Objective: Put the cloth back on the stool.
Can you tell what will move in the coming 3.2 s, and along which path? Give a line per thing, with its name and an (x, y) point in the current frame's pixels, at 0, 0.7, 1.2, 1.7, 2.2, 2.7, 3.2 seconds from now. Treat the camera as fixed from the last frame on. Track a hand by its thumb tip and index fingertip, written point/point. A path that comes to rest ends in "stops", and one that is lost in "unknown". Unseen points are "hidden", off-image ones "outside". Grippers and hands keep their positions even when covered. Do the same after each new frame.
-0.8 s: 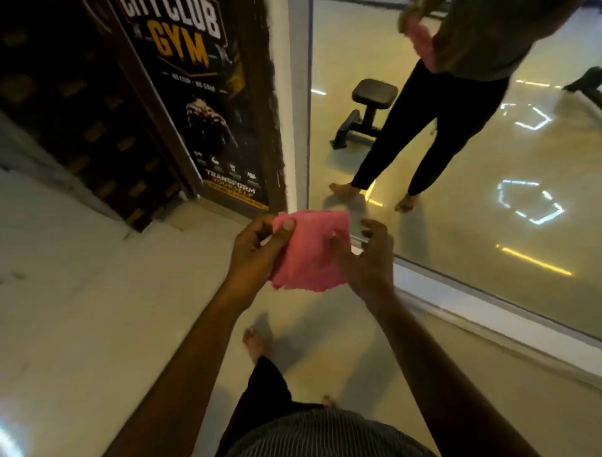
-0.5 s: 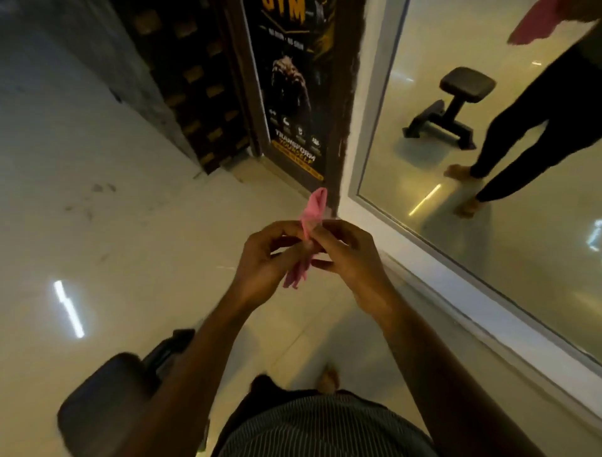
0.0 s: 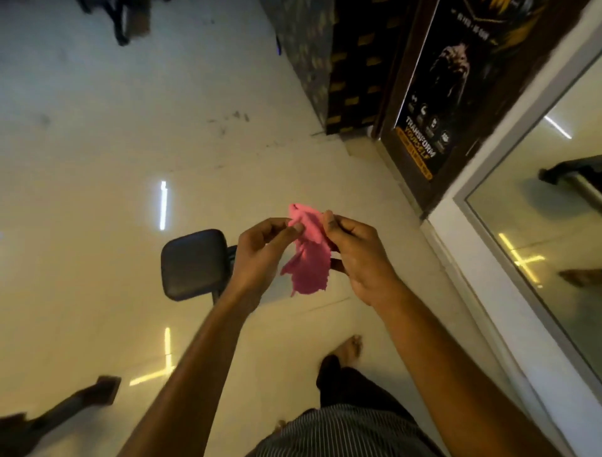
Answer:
pink cloth: (309, 250) (236, 397) outside outside (97, 399) (127, 297) (177, 277)
left hand: (295, 226)/(302, 231) (180, 399)/(188, 393) (213, 439)/(223, 420) (121, 452)/(156, 429) (47, 410)/(68, 382) (108, 301)/(101, 289) (168, 279)/(163, 273)
right hand: (326, 215)/(310, 221) (278, 350)/(284, 342) (227, 441)/(233, 410) (193, 410)/(208, 372) (95, 383)/(124, 357) (138, 291)/(155, 278) (184, 277)/(192, 271)

